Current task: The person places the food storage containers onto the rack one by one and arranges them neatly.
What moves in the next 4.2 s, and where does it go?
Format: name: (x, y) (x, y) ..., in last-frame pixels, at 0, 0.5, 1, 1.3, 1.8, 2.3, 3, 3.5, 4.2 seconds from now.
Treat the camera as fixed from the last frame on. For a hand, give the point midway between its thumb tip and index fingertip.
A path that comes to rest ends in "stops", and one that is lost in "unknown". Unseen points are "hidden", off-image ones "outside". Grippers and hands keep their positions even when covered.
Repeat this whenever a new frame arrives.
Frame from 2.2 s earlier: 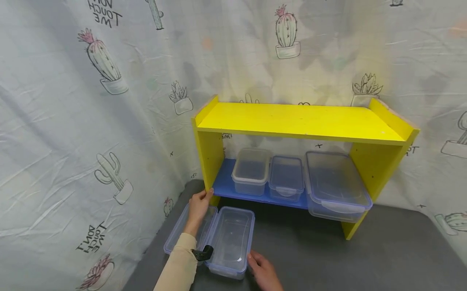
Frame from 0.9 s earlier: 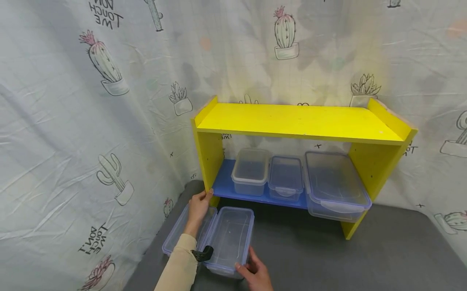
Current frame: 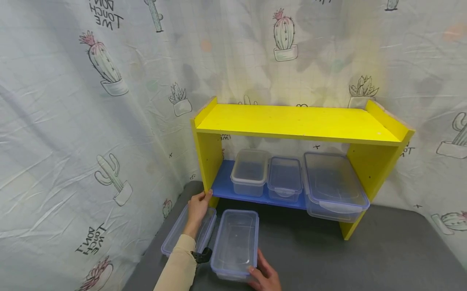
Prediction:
large clear container with blue-rimmed lid: (236, 244) (240, 243) (249, 238) (253, 238) (262, 235) (272, 231) (302, 216) (322, 205) (336, 186)
right hand: (250, 260) (256, 260) (268, 256) (271, 257) (283, 258) (295, 257) (323, 246) (344, 242) (356, 227)

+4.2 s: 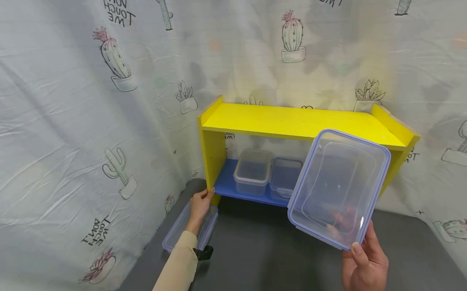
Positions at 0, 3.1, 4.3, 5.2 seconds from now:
large clear container with blue-rimmed lid: (340, 188) hidden (360, 115) (359, 113)

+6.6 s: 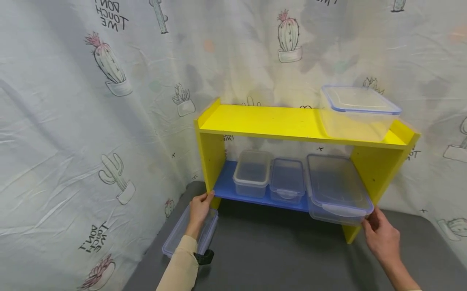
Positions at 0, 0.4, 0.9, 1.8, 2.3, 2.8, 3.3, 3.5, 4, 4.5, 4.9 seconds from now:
clear container with blue vent on lid: (190, 234) (190, 234) (190, 234) (190, 234) (190, 234) (192, 235) (194, 235) (197, 236) (196, 238) (193, 229) (194, 221)
left hand: (210, 193) (210, 193) (210, 193) (189, 202) (170, 223) (169, 238) (172, 236) (174, 235) (170, 239) (166, 232) (164, 226)

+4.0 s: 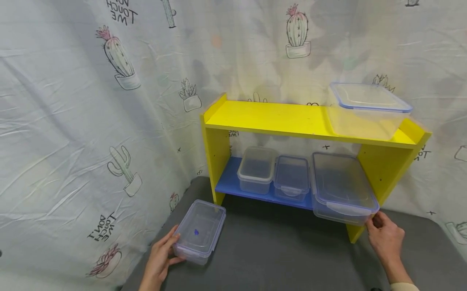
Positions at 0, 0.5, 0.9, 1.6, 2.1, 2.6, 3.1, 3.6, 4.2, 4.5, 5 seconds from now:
clear container with blue vent on lid: (200, 232) (198, 223) (198, 216) (200, 199) (202, 177) (212, 158) (216, 146) (219, 137) (225, 124) (228, 121) (234, 114)
left hand: (175, 232) (171, 225) (169, 220) (167, 210) (167, 190) (178, 171) (182, 156) (184, 143) (189, 120) (191, 116) (198, 110)

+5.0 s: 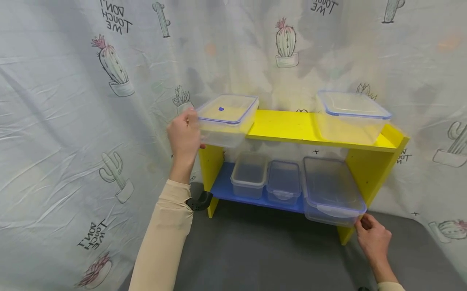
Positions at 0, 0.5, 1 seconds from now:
clear container with blue vent on lid: (226, 120) (231, 113) (235, 111)
left hand: (192, 116) (203, 108) (208, 108)

